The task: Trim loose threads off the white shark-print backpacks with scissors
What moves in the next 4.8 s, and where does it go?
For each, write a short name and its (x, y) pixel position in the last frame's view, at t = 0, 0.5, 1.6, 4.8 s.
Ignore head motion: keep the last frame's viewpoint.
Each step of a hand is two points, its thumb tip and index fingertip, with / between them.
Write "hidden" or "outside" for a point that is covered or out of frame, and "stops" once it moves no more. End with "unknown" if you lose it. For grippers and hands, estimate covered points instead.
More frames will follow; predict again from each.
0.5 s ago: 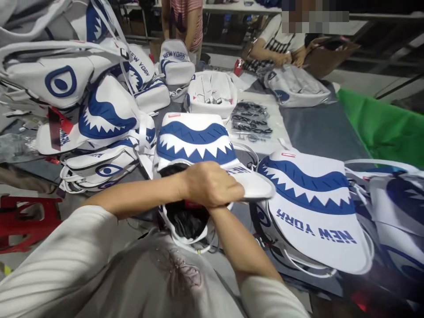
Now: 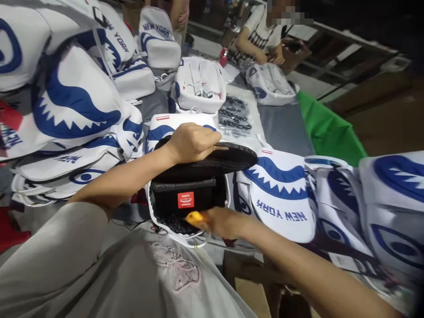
orange-handled thread trimmer: (195, 218) hidden (198, 196) hidden
white shark-print backpack: (189, 177) (189, 168) (212, 167) (233, 204)
left hand: (225, 147)/(211, 146) (229, 157)/(214, 158) (237, 167)/(222, 162) (201, 210)/(185, 191)

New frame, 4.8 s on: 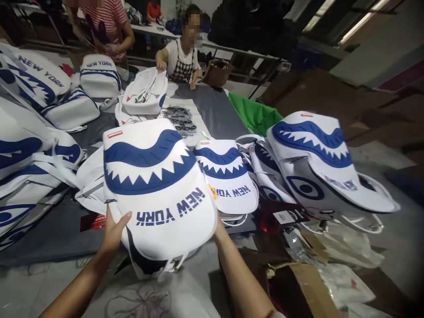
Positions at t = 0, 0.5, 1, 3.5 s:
orange-handled thread trimmer: hidden hidden (186, 207) (177, 239)
white shark-print backpack: (159, 194) (198, 186) (233, 178) (233, 178)
white shark-print backpack: (91, 181) (91, 181) (120, 165) (128, 196)
left hand: (132, 210)/(120, 197) (192, 192)/(181, 175) (123, 205)/(129, 190) (98, 216)/(101, 216)

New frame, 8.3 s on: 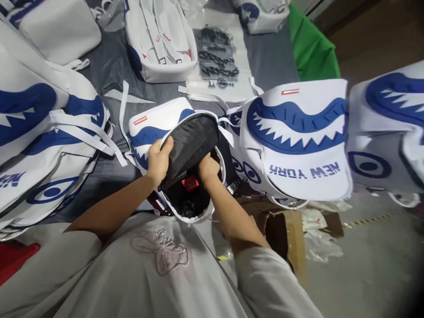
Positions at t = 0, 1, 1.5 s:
orange-handled thread trimmer: hidden (189, 177) (218, 179)
white shark-print backpack: (176, 159) (192, 158) (188, 151)
left hand: (176, 137)/(175, 147) (194, 144)/(182, 155) (200, 148)/(188, 158)

